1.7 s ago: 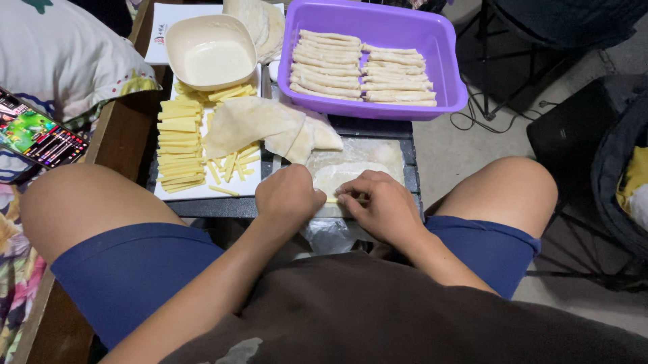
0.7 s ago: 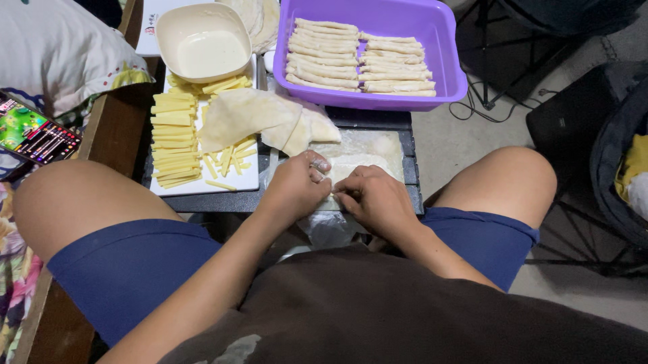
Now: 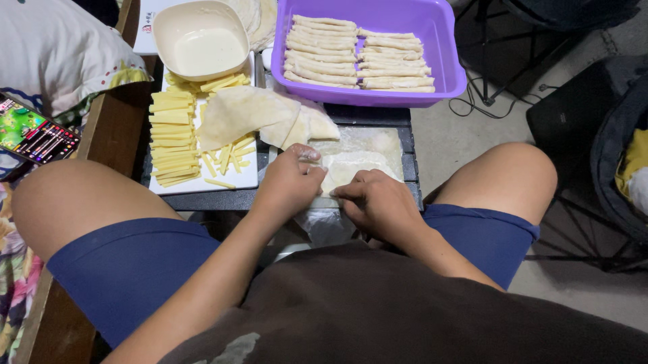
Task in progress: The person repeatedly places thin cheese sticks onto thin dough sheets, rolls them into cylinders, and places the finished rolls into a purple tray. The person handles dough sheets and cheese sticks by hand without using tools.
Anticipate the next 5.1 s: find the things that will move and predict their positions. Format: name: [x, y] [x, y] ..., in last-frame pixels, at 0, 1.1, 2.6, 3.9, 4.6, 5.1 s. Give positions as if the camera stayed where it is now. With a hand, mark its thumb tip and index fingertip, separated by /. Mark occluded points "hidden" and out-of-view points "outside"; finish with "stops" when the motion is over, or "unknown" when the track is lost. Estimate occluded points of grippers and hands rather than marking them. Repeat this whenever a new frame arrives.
small folded dough wrapper: [346, 171] [364, 179] [351, 178] [375, 180] [377, 177] [339, 170]
left hand: [320, 173]/[313, 161] [331, 180]/[330, 154] [407, 194]/[398, 190] [367, 175]/[364, 170] [363, 176]/[369, 175] [322, 199]/[322, 191]
right hand: [345, 204]/[336, 194] [422, 166]/[426, 165] [439, 189]/[434, 180] [386, 198]/[390, 190] [388, 208]/[390, 201] [346, 196]/[334, 188]

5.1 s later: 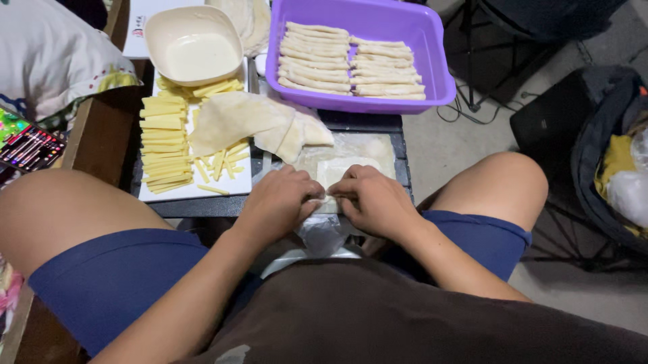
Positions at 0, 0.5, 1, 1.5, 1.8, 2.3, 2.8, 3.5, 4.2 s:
small folded dough wrapper: [337, 175] [336, 172] [334, 172] [333, 171] [338, 179] [348, 180] [356, 178] [355, 180] [349, 179]
thin cheese stick: hidden hidden hidden hidden [341, 196] [350, 195] [357, 193] hidden hidden
left hand: [321, 205]/[320, 197] [322, 204]/[317, 194] [312, 203]/[315, 199] [318, 196]/[316, 187] [321, 193]/[316, 191] [319, 184]/[310, 182] [347, 202]/[344, 195] [344, 190]/[335, 187] [333, 171]/[332, 165]
right hand: [344, 202]/[332, 193] [335, 204]/[330, 190] [334, 203]/[330, 192] [332, 199]/[332, 192] [355, 180]/[351, 170] [373, 205]/[375, 193] [374, 195]/[372, 186] [370, 194]/[369, 186] [369, 195]/[361, 185]

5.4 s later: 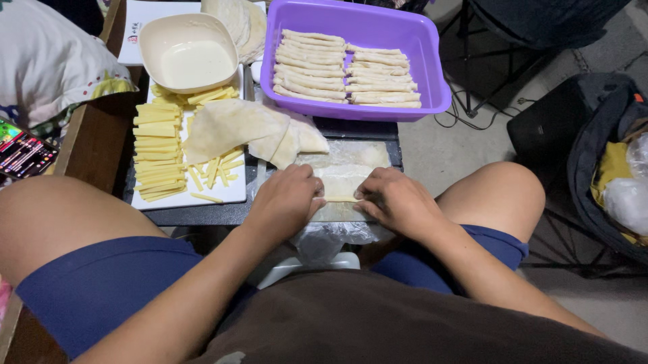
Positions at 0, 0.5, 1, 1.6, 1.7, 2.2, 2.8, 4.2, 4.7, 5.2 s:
small folded dough wrapper: [341, 187] [352, 185] [351, 185] [349, 186] [348, 187] [347, 182] [345, 177] [378, 100] [380, 71] [386, 69]
left hand: [324, 205]/[319, 192] [347, 207]/[341, 197] [338, 200]/[337, 196] [331, 199]/[327, 196] [332, 204]/[328, 195] [340, 211]/[339, 200] [338, 208]/[339, 180] [366, 104]/[361, 98] [344, 69]/[342, 64] [369, 56]/[365, 58]
right hand: [359, 206]/[364, 194] [360, 206]/[365, 197] [360, 204]/[363, 195] [363, 199]/[363, 193] [363, 200]/[363, 193] [372, 206]/[364, 192] [352, 213]/[351, 177] [400, 106]/[406, 96] [413, 82]/[409, 70] [398, 77]/[397, 68]

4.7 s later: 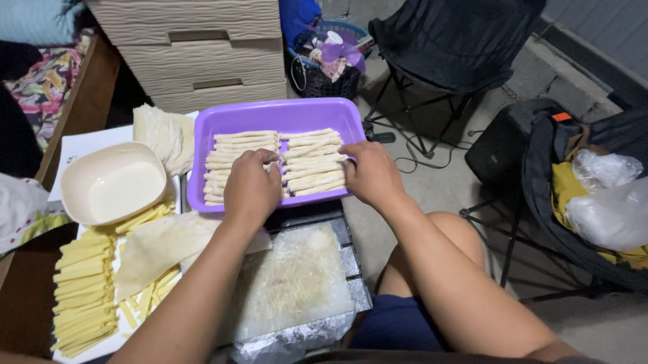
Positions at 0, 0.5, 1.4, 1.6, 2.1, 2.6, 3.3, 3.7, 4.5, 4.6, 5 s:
thin floppy dough sheet: [162, 246] [162, 246] [162, 246] [179, 239] [194, 236] [186, 233] [161, 233] [128, 260] [65, 263] [103, 250] [103, 250]
half-round dough sheet: hidden hidden hidden hidden hidden hidden [202, 260] [198, 264] [170, 328] [170, 332] [225, 312]
left hand: [275, 167]/[274, 160] [303, 141]/[301, 142] [206, 256]/[205, 242] [150, 291]/[143, 279] [123, 266]/[125, 262] [88, 267]/[98, 257] [195, 284]/[176, 268] [138, 252]/[128, 247] [69, 250]/[110, 233] [111, 244]/[146, 261] [195, 296]/[208, 297]
right hand: [348, 163]/[343, 151] [333, 159]/[331, 150] [229, 222]/[240, 226] [174, 258]/[194, 262] [189, 261]/[199, 255] [181, 237]/[184, 250] [221, 259]/[235, 244] [218, 266]/[238, 249] [246, 239]/[162, 264] [258, 234]/[163, 265] [263, 273]/[254, 271]

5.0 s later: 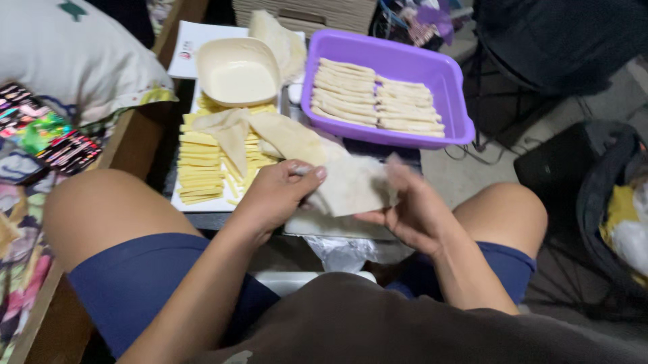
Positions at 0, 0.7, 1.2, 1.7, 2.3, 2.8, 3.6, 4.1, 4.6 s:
half-round dough sheet: [352, 185] [378, 176] [368, 184] [359, 206] [355, 211] stops
left hand: [321, 173]/[320, 182] [388, 155]/[388, 163] [352, 158]/[346, 164] [337, 191]/[323, 194] [289, 163]/[283, 164] [271, 104]/[260, 98] [259, 81]/[272, 91] [370, 185]/[385, 181] [394, 222]/[404, 215]
right hand: [389, 164]/[365, 170] [406, 174]/[366, 196] [399, 187]/[396, 190] [386, 203]/[398, 200] [357, 168]/[361, 168] [289, 135]/[297, 153] [358, 156]/[361, 176] [433, 172]/[424, 182] [429, 172]/[420, 181]

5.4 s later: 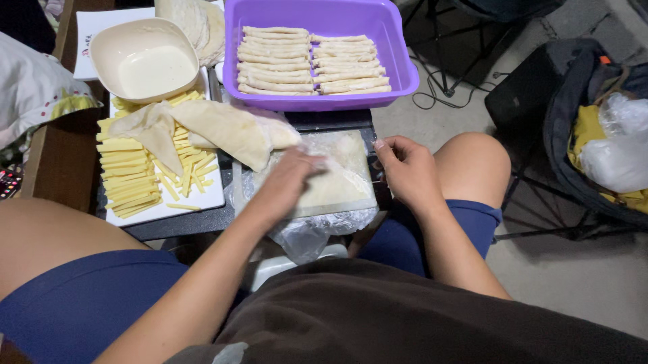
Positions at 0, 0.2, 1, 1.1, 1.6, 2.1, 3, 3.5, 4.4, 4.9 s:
left hand: [311, 163]/[324, 165] [316, 177]/[325, 161] [310, 184]/[307, 162] [322, 190]/[320, 165] [218, 136]/[212, 135] [180, 98]/[161, 88] [159, 87]/[157, 85] [212, 164]/[222, 153] [303, 197]/[296, 163] [297, 206]/[288, 174]
right hand: [377, 142]/[374, 150] [373, 144]/[371, 150] [370, 146]/[369, 150] [368, 146]/[366, 151] [311, 146]/[310, 149] [201, 123]/[205, 113] [233, 129]/[234, 120] [317, 146]/[313, 132] [332, 144]/[330, 128] [329, 148]/[327, 133]

